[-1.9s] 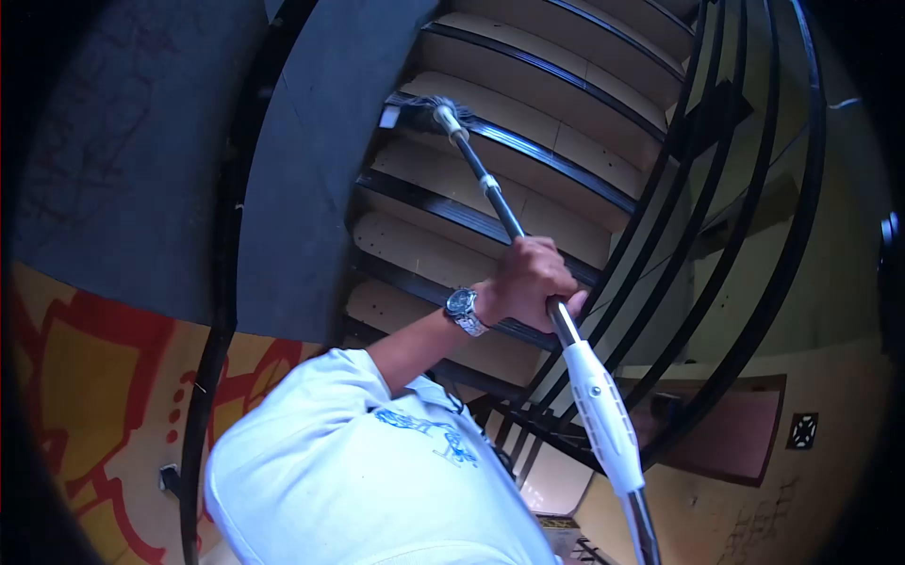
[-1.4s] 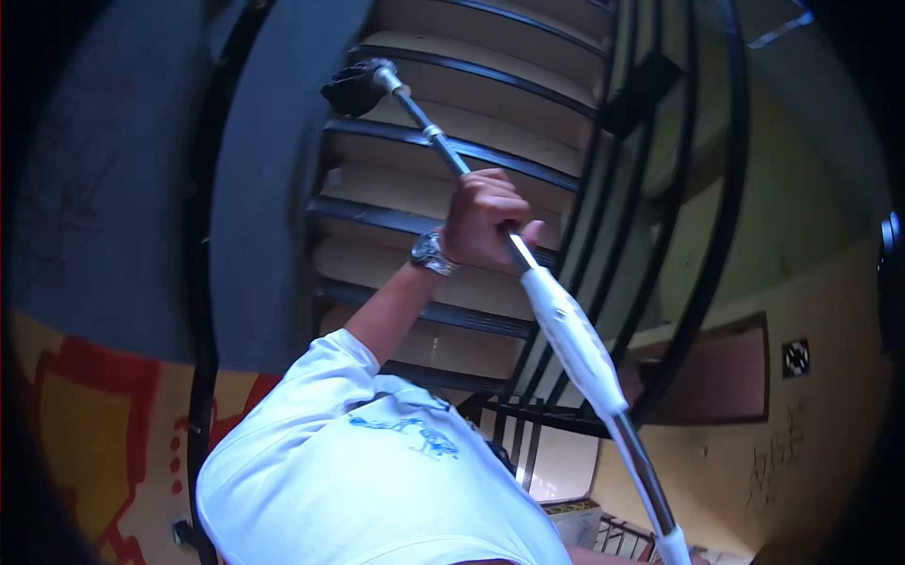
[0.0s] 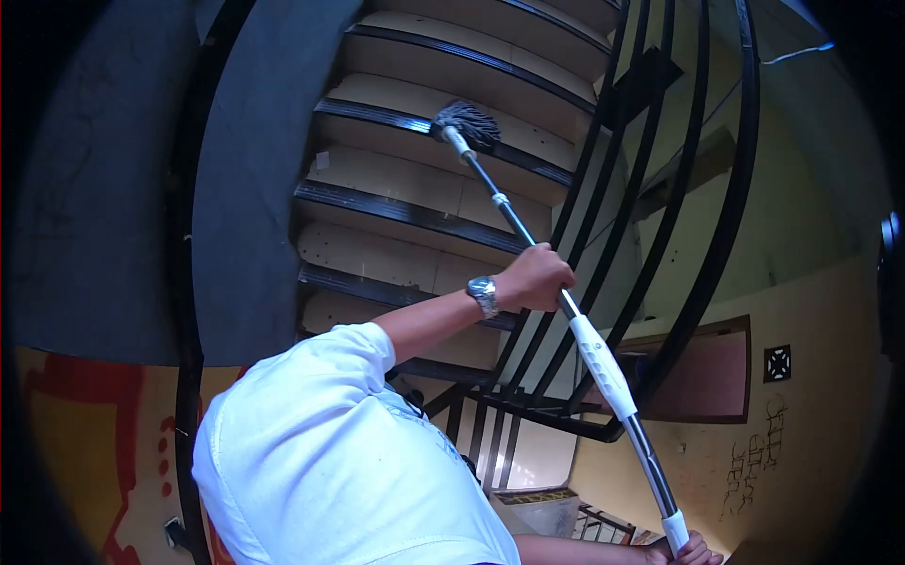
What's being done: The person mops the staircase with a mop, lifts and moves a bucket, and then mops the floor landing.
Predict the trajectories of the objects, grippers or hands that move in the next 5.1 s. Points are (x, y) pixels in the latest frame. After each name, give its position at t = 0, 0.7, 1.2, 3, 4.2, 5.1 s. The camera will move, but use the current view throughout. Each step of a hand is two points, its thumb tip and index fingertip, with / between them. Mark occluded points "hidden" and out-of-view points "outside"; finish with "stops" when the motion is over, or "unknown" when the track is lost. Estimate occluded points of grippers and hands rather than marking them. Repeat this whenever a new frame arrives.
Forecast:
mop with metal and white handle: (591, 343) (444, 216) (527, 368) (477, 203) (546, 205) (576, 264)
left hand: (556, 298)/(558, 292) (429, 185)/(425, 180) (502, 269)/(466, 276) (466, 161)/(458, 162) (528, 162)/(516, 173) (552, 236)/(554, 230)
right hand: outside (649, 450)/(635, 448) (507, 274)/(479, 276) (636, 431)/(629, 425) (667, 526)/(669, 508) (692, 535)/(681, 512)

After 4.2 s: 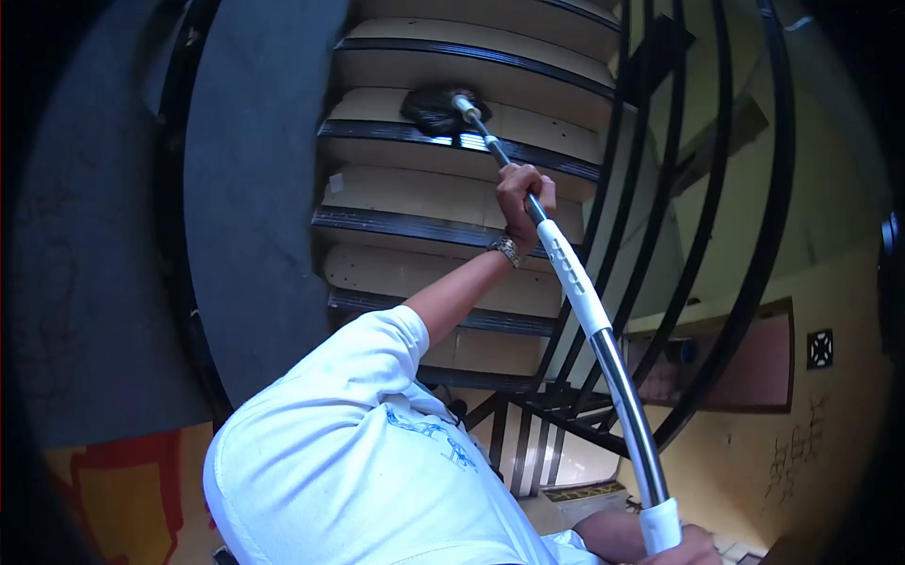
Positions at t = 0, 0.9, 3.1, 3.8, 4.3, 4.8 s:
mop with metal and white handle: (561, 257) (605, 302) (549, 347) (625, 395) (670, 377) hidden
left hand: (544, 179)/(531, 194) (580, 257)/(581, 251) (514, 271)/(506, 269) (591, 282)/(571, 296) (652, 319)/(647, 315) unknown

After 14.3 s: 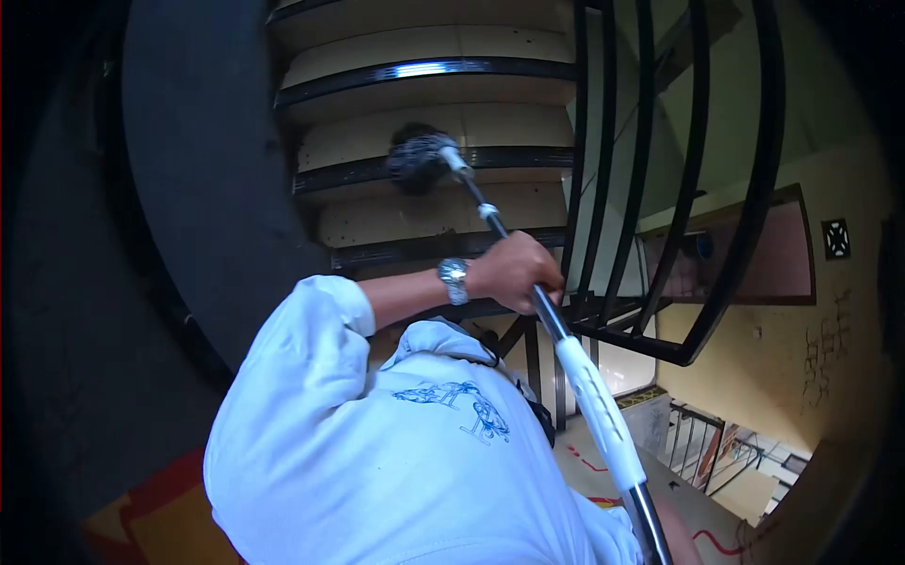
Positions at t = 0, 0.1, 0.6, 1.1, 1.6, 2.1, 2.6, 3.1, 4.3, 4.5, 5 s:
mop with metal and white handle: hidden hidden hidden (538, 308) (448, 297) (446, 293) (446, 297) (445, 297) (456, 304) stops

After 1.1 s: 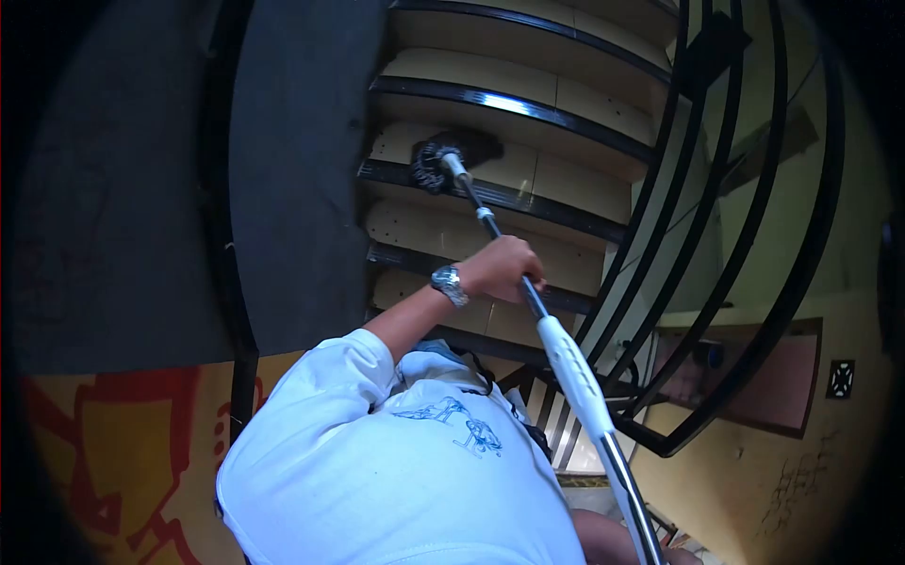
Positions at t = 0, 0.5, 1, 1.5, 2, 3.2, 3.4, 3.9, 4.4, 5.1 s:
mop with metal and white handle: (564, 352) (493, 315) (492, 311) (490, 315) (489, 315) (495, 324) (497, 326) (498, 326) (500, 328) (467, 342)
left hand: (534, 291)/(531, 288) (482, 247)/(463, 247) (483, 243)/(463, 246) (483, 245)/(462, 246) (480, 244)/(463, 246) (482, 245)/(468, 245) (482, 242)/(467, 244) (481, 245)/(467, 246) (481, 241)/(466, 245) (409, 299)/(402, 279)

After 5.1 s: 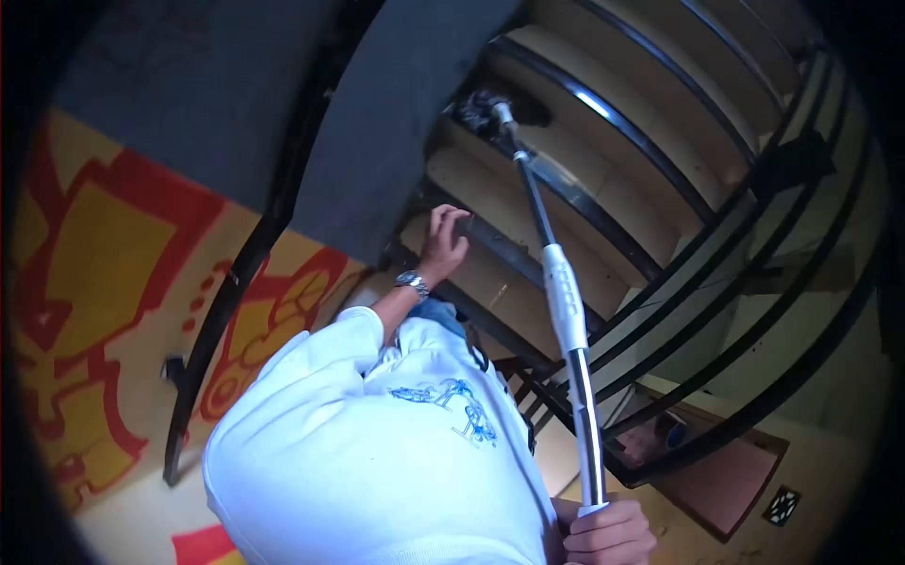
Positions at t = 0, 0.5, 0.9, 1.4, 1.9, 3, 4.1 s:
mop with metal and white handle: (561, 282) (525, 283) (531, 267) (511, 254) (515, 243) (456, 225) (489, 230)
left hand: (460, 238)/(464, 215) (211, 323)/(213, 320) (212, 307)/(210, 303) (214, 310)/(217, 315) (326, 281)/(331, 270) (376, 367)/(383, 361) (377, 371)/(386, 368)
right hand: outside outside/(577, 530) (558, 560)/(570, 523) outside/(554, 550) outside/(554, 556) outside/(338, 547) outside/(359, 560)

